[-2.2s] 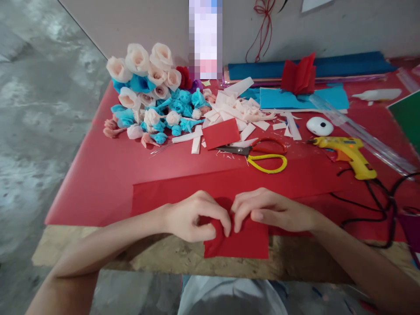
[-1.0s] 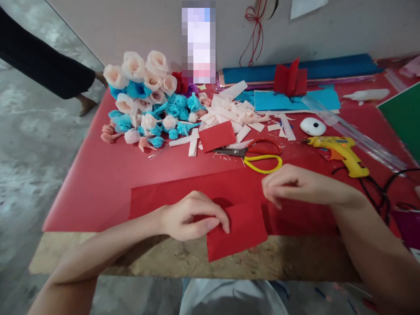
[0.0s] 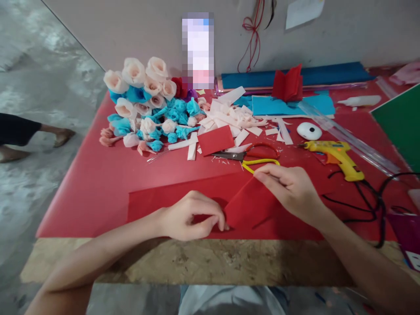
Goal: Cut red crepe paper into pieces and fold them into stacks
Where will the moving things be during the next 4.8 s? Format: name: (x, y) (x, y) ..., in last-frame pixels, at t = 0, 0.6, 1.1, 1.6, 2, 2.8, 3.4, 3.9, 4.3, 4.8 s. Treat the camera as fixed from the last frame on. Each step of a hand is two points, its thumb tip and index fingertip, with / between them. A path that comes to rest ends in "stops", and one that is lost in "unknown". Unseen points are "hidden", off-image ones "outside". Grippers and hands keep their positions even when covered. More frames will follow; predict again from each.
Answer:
small folded red crepe paper: (251, 204) (246, 203) (218, 134) stops
long red crepe paper strip: (227, 190) (227, 190) (227, 190) (227, 190) (222, 194) (182, 231) (166, 209) (156, 207) stops
scissors with red and yellow handles: (245, 157) (245, 157) (245, 157) (245, 157) (245, 157) (245, 157) (245, 157) (245, 156) (266, 152) (294, 176)
left hand: (220, 219)/(222, 236) (229, 211)/(214, 237) unknown
right hand: (258, 172)/(256, 181) (253, 177)/(250, 185) (234, 114)/(229, 123) (259, 156)/(252, 151) (282, 186)/(273, 178) (271, 173)/(261, 174) (257, 202)/(252, 196) (263, 160)/(247, 150) (283, 158)/(265, 143) (296, 183)/(295, 172)

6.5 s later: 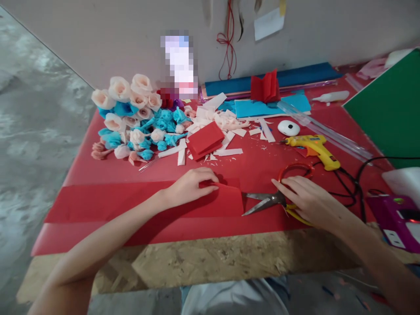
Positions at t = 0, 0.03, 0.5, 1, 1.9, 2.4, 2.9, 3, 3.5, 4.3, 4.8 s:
scissors with red and yellow handles: (280, 199) (280, 199) (269, 205) (264, 203) (267, 209) (256, 210) (261, 213) (260, 212) (247, 213) (239, 214) (239, 216)
left hand: (217, 187)/(218, 187) (217, 186)/(219, 186) (220, 199)/(234, 194) (220, 196)/(233, 191) unknown
right hand: (289, 197)/(275, 181) (288, 199)/(274, 182) (278, 203)/(261, 189) (272, 201)/(253, 190) (278, 203)/(264, 195) (266, 205)/(254, 195) (274, 211)/(261, 196) (271, 211)/(260, 195) (259, 209)/(247, 199) (251, 210)/(240, 200) (248, 213)/(242, 210)

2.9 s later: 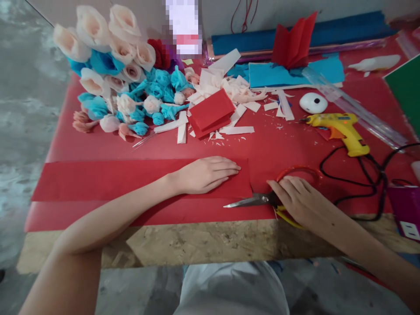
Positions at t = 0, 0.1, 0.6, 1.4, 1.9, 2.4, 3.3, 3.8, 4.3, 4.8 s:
long red crepe paper strip: (142, 179) (143, 179) (144, 179) (144, 178) (144, 178) (146, 173) (172, 172) (175, 171) (175, 168) (175, 167)
scissors with red and yellow handles: (272, 199) (271, 198) (256, 199) (247, 200) (247, 201) (262, 197) (269, 187) (267, 187) (265, 190) (256, 190)
left hand: (227, 179)/(240, 174) (227, 179)/(240, 174) (227, 178)/(240, 173) (227, 178)/(240, 173) (226, 179)/(242, 173) (195, 176)/(213, 182) (213, 178)/(232, 174) stops
right hand: (285, 197)/(272, 182) (282, 198)/(270, 181) (269, 195)/(256, 184) (260, 196)/(248, 185) (257, 199)/(250, 195) (271, 193)/(259, 186) (280, 184)/(267, 177) (280, 183)/(267, 181) (277, 188)/(269, 181) (269, 184)/(260, 183)

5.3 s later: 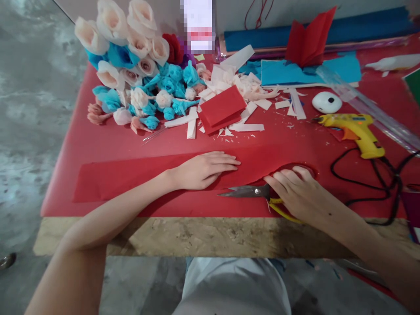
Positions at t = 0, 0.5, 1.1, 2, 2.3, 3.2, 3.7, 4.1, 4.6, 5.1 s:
long red crepe paper strip: (184, 162) (184, 162) (186, 160) (213, 170) stops
scissors with red and yellow handles: (264, 192) (249, 189) (254, 190) (284, 184) (274, 184) (266, 188) (264, 189) (256, 189) (253, 191) (243, 192)
right hand: (276, 193)/(266, 178) (260, 184)/(252, 179) (263, 186)/(254, 181) (300, 182)/(282, 170) (288, 180)/(272, 171) (282, 182)/(269, 175) (278, 181)/(267, 179) (270, 184)/(259, 176) (268, 183)/(258, 180) (257, 185)/(248, 180)

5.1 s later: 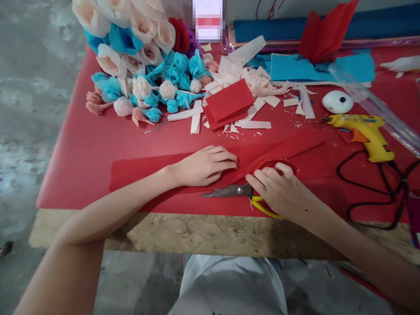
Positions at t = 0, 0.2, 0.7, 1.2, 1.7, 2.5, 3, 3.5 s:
long red crepe paper strip: (217, 164) (217, 164) (218, 165) (230, 167) (225, 165) (256, 160) (252, 161) (252, 161)
scissors with red and yellow handles: (247, 191) (247, 190) (248, 191) (265, 194) (269, 193) (301, 188) (306, 188) (315, 190)
left hand: (223, 170)/(238, 169) (223, 170)/(239, 169) (218, 165)/(239, 172) (219, 169)/(235, 170) (214, 157)/(222, 151) (225, 167)/(236, 167) (225, 172)/(237, 168) (226, 172)/(238, 169)
right hand: (261, 184)/(252, 179) (258, 183)/(251, 181) (258, 184)/(249, 178) (275, 188)/(262, 180) (282, 183)/(262, 177) (318, 181)/(297, 177) (322, 189)/(306, 176) (332, 192)/(312, 180)

